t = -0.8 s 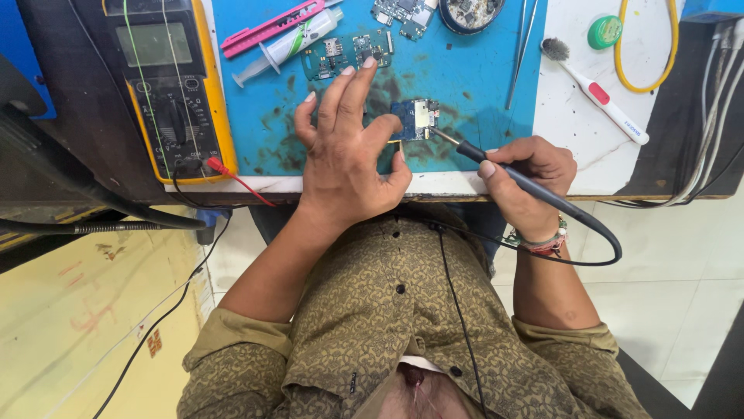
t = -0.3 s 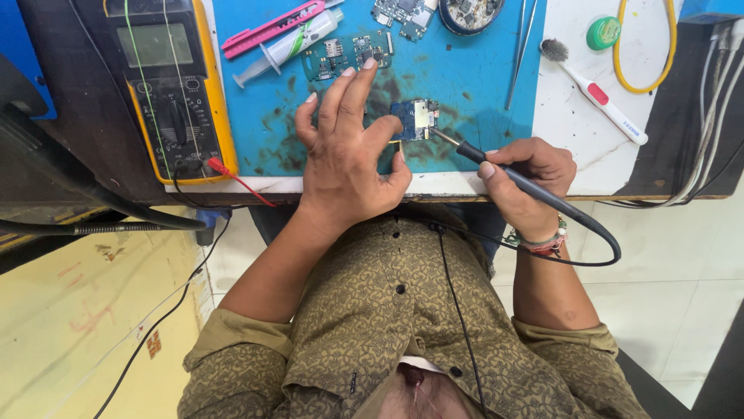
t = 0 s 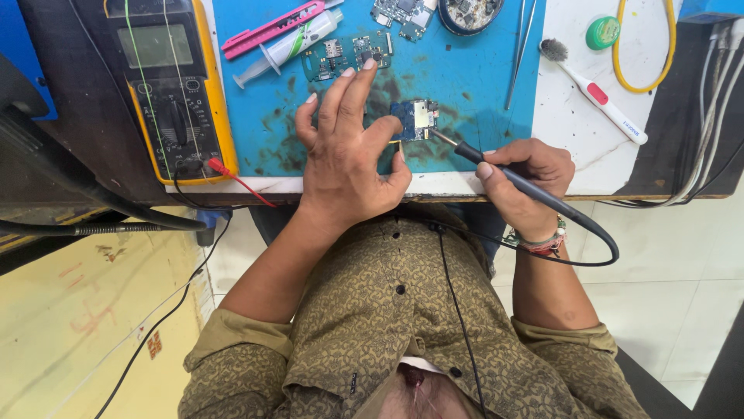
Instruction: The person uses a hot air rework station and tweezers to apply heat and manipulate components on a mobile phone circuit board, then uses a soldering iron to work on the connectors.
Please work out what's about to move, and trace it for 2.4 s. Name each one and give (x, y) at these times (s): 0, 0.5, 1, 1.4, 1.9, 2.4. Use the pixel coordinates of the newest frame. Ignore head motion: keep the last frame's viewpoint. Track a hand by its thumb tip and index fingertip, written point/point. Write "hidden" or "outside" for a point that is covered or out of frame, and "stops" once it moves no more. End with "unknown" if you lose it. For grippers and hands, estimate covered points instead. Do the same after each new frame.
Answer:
black soldering iron: (509, 175) (513, 173) (483, 185) (472, 193) (468, 190) (465, 193)
right hand: (485, 163)/(493, 158) (497, 160)/(505, 156) (466, 169)/(483, 164) (457, 175)/(472, 173) (450, 170)/(465, 169) (447, 172)/(463, 172)

